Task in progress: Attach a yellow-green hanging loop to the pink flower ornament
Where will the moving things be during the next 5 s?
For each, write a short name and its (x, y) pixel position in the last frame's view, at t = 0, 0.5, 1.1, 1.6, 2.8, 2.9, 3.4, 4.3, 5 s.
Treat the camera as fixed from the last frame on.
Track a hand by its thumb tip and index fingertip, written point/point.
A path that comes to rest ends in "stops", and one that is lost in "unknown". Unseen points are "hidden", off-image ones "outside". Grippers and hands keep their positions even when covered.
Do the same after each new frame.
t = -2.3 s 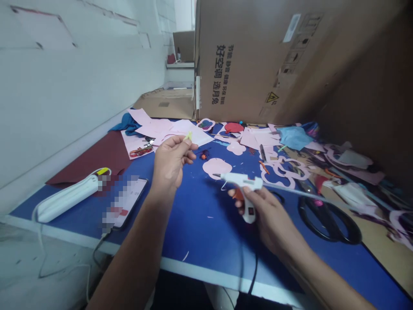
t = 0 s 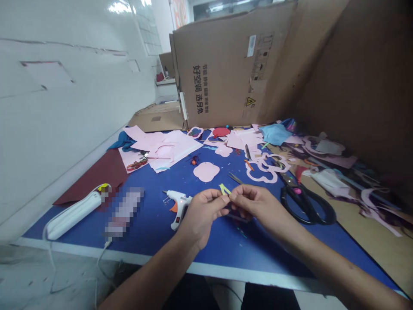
yellow-green hanging loop: (225, 190) (219, 175) (216, 177) (216, 177) (218, 179) stops
left hand: (233, 196)/(227, 201) (199, 170)/(209, 169) (200, 175)/(212, 173) (200, 176)/(213, 174) (203, 178)/(216, 177) (204, 178)/(216, 177) (203, 180)/(218, 178) stops
right hand: (227, 194)/(233, 204) (225, 176)/(225, 179) (221, 178)/(222, 181) (222, 178)/(222, 181) (223, 179)/(223, 181) (222, 178)/(223, 181) (222, 178)/(223, 181) (221, 179)/(222, 181) (228, 179)/(219, 180)

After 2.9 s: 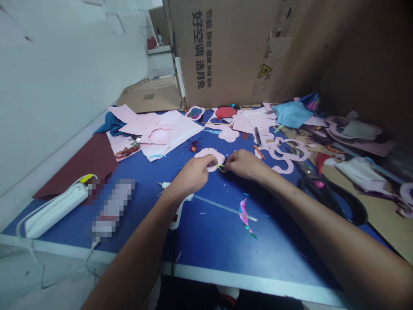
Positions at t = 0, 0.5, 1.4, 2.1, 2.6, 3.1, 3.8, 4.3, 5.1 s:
right hand: (226, 168)/(227, 171) (226, 167)/(226, 171) (224, 168)/(225, 170) (234, 169)/(222, 169) (234, 171)/(220, 168) (233, 170)/(219, 168) (233, 169)/(222, 169) (232, 169)/(222, 169) (229, 171)/(223, 170)

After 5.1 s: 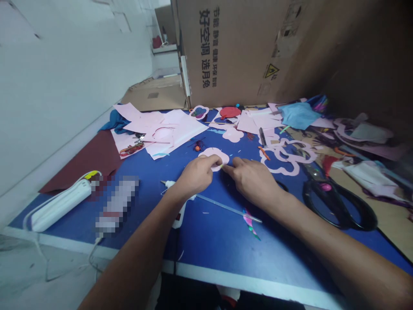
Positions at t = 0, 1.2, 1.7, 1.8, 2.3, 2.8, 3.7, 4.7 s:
left hand: (207, 169)/(223, 166) (207, 169)/(222, 165) (209, 173)/(224, 170) (208, 174)/(223, 170) (201, 186)/(205, 180) (175, 211)/(189, 194) (212, 179)/(212, 166) (219, 175)/(218, 173)
right hand: (233, 171)/(227, 170) (233, 170)/(226, 170) (237, 169)/(229, 170) (238, 166)/(234, 169) (241, 166)/(239, 166) (227, 170)/(229, 166) (229, 169)/(227, 168) (227, 160)/(230, 153)

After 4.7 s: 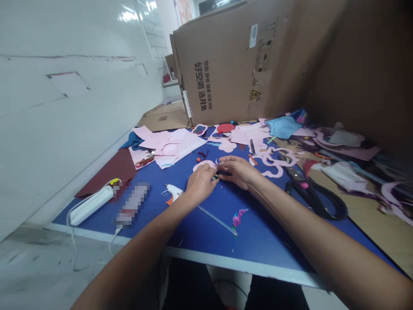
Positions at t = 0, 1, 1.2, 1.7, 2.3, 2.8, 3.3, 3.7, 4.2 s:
yellow-green hanging loop: (216, 177) (202, 156) (199, 152) (204, 129) (232, 117) (234, 104) (230, 99) (228, 103) (234, 102)
pink flower ornament with shiny purple center: (206, 166) (208, 163) (202, 158) (211, 147) (233, 138) (237, 130) (235, 128) stops
left hand: (215, 180)/(215, 178) (206, 170)/(208, 175) (194, 152)/(195, 156) (202, 127)/(201, 130) (232, 107)/(230, 113) (232, 114)/(230, 118) (239, 106)/(232, 115) (238, 109)/(230, 109) (238, 110)/(230, 106)
right hand: (219, 166)/(221, 160) (220, 162)/(222, 156) (225, 156)/(228, 152) (229, 127)/(227, 128) (228, 121)/(230, 129) (236, 104)/(234, 117) (240, 103)/(237, 110) (237, 108)/(233, 111) (237, 106)/(237, 103)

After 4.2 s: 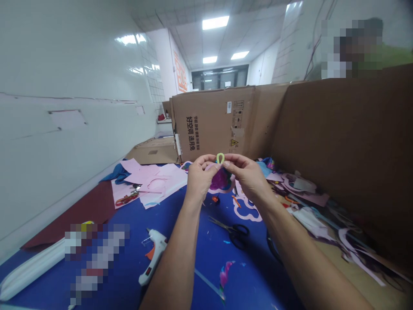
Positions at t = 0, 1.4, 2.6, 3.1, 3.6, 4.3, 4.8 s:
pink flower ornament with shiny purple center: (220, 178) (230, 179) (226, 176) (228, 173) (228, 173) (229, 177) (229, 178)
left hand: (223, 165)/(217, 159) (225, 165)/(227, 169) (220, 161)/(222, 163) (219, 159)/(221, 163) (221, 158)/(222, 164) (226, 162)/(225, 165) (227, 162)/(226, 165)
right hand: (222, 163)/(222, 158) (230, 161)/(232, 157) (231, 161)/(235, 157) (236, 159)/(240, 155) (234, 157)/(236, 153) (228, 161)/(229, 155) (225, 163)/(226, 157)

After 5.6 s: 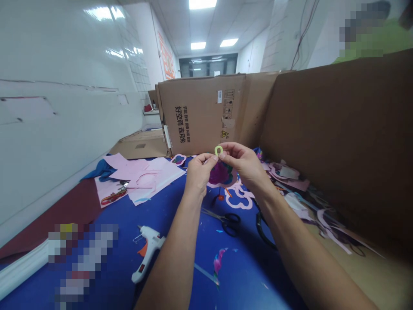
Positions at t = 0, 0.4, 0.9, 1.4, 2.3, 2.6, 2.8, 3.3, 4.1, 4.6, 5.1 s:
yellow-green hanging loop: (218, 151) (215, 150) (216, 143) (215, 136) (214, 127) (206, 137) (205, 140) (205, 140) (217, 146) (209, 151) (208, 150)
pink flower ornament with shiny purple center: (221, 172) (219, 171) (219, 165) (218, 158) (215, 147) (209, 156) (208, 158) (207, 159) (215, 165) (210, 170) (210, 170)
left hand: (222, 155)/(217, 160) (218, 154)/(215, 158) (213, 150)/(210, 155) (212, 150)/(206, 159) (208, 149)/(207, 160) (202, 149)/(203, 160) (201, 150)/(202, 159) (200, 150)/(200, 160) (209, 153)/(207, 164) (209, 154)/(208, 163) (208, 154)/(207, 160)
right hand: (217, 155)/(218, 149) (219, 152)/(218, 150) (224, 147)/(225, 151) (224, 147)/(225, 151) (224, 147)/(226, 154) (219, 154)/(224, 162) (217, 155)/(221, 162) (217, 154)/(222, 162) (220, 151)/(223, 158) (215, 155)/(219, 164) (213, 160)/(215, 156)

